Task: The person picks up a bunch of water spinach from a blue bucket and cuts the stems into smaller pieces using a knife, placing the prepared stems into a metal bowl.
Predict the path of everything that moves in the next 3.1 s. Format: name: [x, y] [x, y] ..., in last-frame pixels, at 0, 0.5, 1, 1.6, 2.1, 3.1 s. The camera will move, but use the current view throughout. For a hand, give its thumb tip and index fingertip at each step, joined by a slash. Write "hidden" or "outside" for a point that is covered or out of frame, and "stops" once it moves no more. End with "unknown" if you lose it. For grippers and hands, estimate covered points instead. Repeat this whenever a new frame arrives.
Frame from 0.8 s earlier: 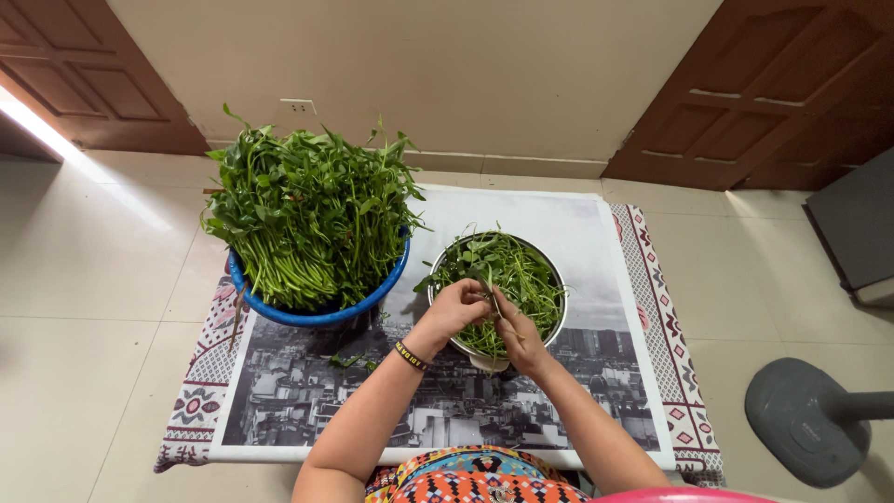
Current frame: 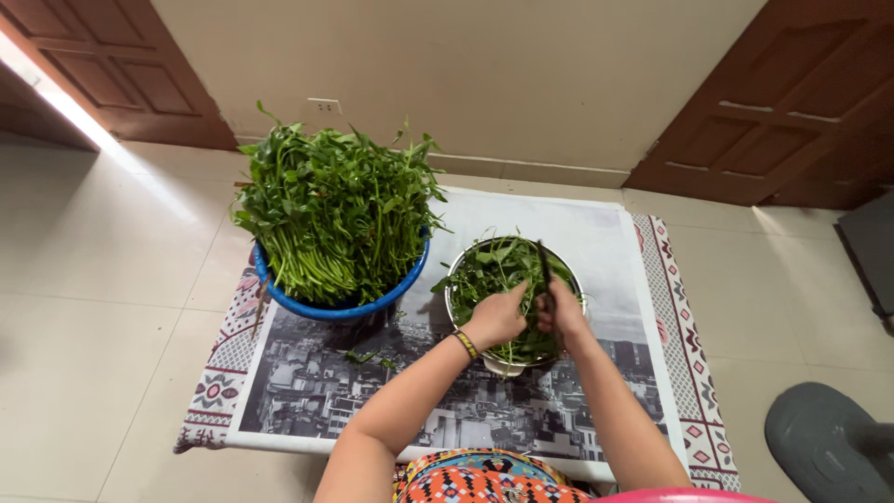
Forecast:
dark kitchen knife: [546, 277] [527, 294] [540, 292] [511, 321] [506, 311] [524, 300]
water spinach stalk: hidden hidden [395, 223] [516, 255] [519, 261] [507, 302]
left hand: [523, 319]/[527, 280] [397, 244]/[388, 236] [402, 243]/[401, 238] [508, 278]/[507, 279] [508, 287]/[509, 291] [499, 333]/[506, 294]
right hand: [551, 283]/[540, 281] [533, 295]/[522, 285] [546, 292]/[535, 272] [523, 346]/[516, 303] [522, 338]/[515, 294] [516, 309]/[513, 279]

